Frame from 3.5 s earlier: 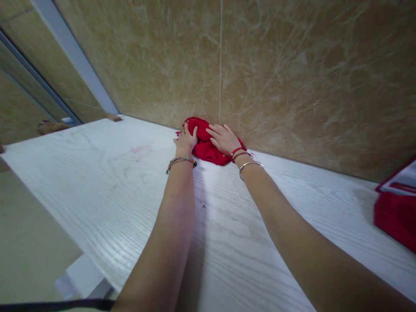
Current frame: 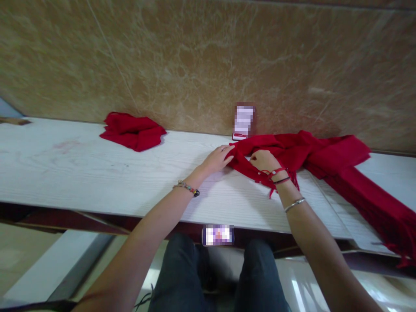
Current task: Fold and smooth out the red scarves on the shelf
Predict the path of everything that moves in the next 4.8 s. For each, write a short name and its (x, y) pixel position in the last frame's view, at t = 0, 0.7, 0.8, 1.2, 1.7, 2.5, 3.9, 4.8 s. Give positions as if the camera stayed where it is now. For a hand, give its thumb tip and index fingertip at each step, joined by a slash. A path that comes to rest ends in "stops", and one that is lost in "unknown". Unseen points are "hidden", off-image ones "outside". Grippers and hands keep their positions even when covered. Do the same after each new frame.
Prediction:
left hand: (232, 156)/(236, 147) (230, 159)/(238, 154) (229, 158)/(235, 156) (224, 161)/(227, 161) (222, 161)/(227, 161) (224, 162)/(229, 143) (223, 152)/(231, 144) (231, 153)/(233, 151)
right hand: (252, 159)/(250, 162) (245, 155)/(244, 156) (245, 152)/(243, 154) (246, 164)/(243, 165) (239, 163)/(237, 164) (243, 154)/(241, 152) (235, 160)/(234, 162) (236, 152)/(233, 155)

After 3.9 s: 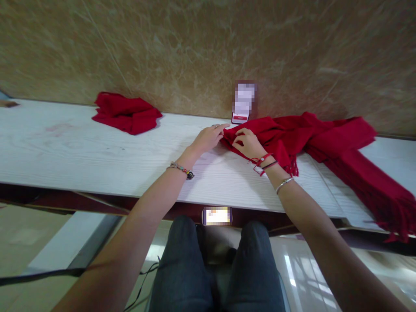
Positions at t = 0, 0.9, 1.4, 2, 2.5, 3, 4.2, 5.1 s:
red fringed scarf: (268, 139) (270, 137) (270, 138) (251, 135) (238, 130) (241, 138) (244, 142) (238, 138)
left hand: (221, 135)/(229, 126) (229, 136)/(231, 134) (226, 136)/(229, 136) (192, 119)/(196, 115) (173, 122)/(176, 118) (190, 123)/(191, 125) (212, 130)/(210, 137) (189, 121)/(194, 120)
right hand: (233, 144)/(232, 146) (234, 135)/(231, 138) (241, 130)/(239, 134) (266, 119)/(267, 122) (275, 118)/(276, 124) (254, 127)/(254, 131) (245, 135)/(245, 136) (274, 120)/(270, 120)

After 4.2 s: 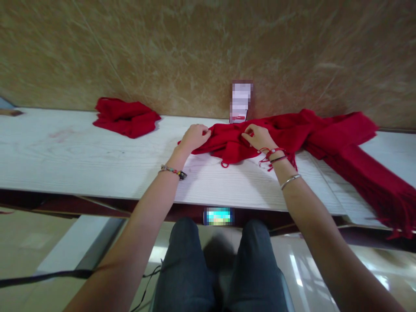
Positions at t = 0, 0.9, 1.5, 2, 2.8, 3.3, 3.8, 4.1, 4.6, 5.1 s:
red fringed scarf: (242, 141) (236, 138) (239, 144) (239, 144) (238, 144) (233, 143) (235, 143) (235, 143) (233, 136) (235, 143)
left hand: (209, 131)/(208, 138) (186, 123)/(191, 122) (200, 126)/(203, 126) (209, 133)/(212, 135) (206, 130)/(210, 127) (194, 132)/(198, 130) (203, 135)/(206, 129) (201, 131)/(206, 129) (182, 116)/(186, 119) (206, 125)/(206, 132)
right hand: (242, 135)/(243, 136) (271, 119)/(267, 118) (248, 132)/(251, 137) (250, 131)/(250, 127) (253, 131)/(251, 129) (259, 138)/(256, 140) (253, 137)/(248, 133) (251, 133)/(250, 132) (274, 118)/(271, 118) (256, 120)/(254, 129)

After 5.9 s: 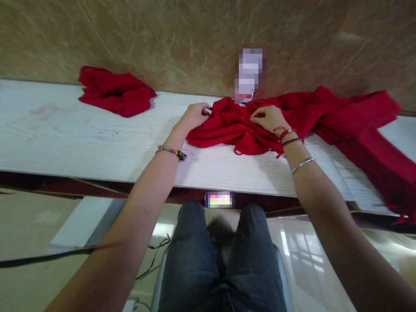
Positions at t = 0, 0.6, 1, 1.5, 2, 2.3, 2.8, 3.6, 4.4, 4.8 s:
red fringed scarf: (242, 126) (241, 121) (238, 116) (240, 125) (241, 127) (236, 118) (239, 129) (234, 127) (234, 132) (238, 131)
left hand: (207, 117)/(212, 110) (199, 103)/(203, 102) (177, 92)/(180, 90) (200, 95)/(201, 95) (206, 97)/(205, 97) (182, 80)/(184, 82) (199, 92)/(200, 107) (190, 94)/(194, 97) (211, 112)/(206, 122) (209, 112)/(207, 113)
right hand: (251, 120)/(249, 122) (271, 100)/(268, 102) unknown

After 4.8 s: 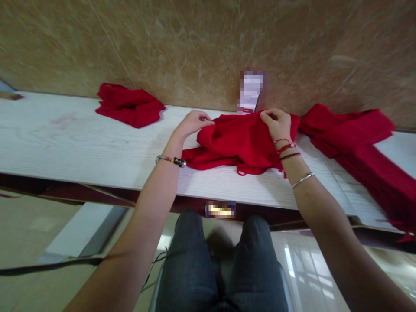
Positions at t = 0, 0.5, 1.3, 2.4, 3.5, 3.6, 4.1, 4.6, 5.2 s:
left hand: (213, 125)/(212, 126) (218, 127)/(209, 133) (214, 121)/(219, 121) (218, 122)/(218, 119) (216, 116)/(215, 122) (217, 114)/(217, 124) (216, 121)/(217, 117) (214, 107)/(217, 118) (226, 131)/(230, 130)
right hand: (261, 112)/(258, 117) (272, 108)/(271, 125) (258, 116)/(257, 118) (252, 139)/(242, 133) (265, 108)/(260, 118) (251, 122)/(250, 130) (251, 132)/(248, 133) (265, 121)/(266, 131) (249, 136)/(243, 125)

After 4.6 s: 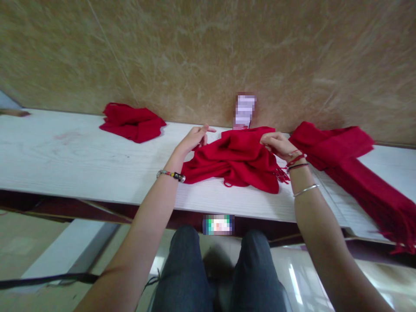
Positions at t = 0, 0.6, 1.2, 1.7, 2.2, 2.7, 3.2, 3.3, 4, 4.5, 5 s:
left hand: (212, 125)/(215, 134) (223, 146)/(227, 145) (207, 139)/(206, 141) (217, 142)/(218, 139) (213, 131)/(211, 139) (220, 149)/(225, 148) (211, 135)/(214, 136) (200, 125)/(203, 125) (213, 140)/(216, 135) (204, 129)/(205, 133) (214, 141)/(218, 135)
right hand: (258, 137)/(260, 146) (244, 150)/(239, 140) (266, 144)/(261, 146) (245, 150)/(241, 145) (259, 131)/(254, 133) (251, 152)/(242, 146) (250, 145)/(247, 146) (263, 131)/(259, 131) (249, 149)/(243, 145) (253, 137)/(253, 143) (249, 147)/(240, 139)

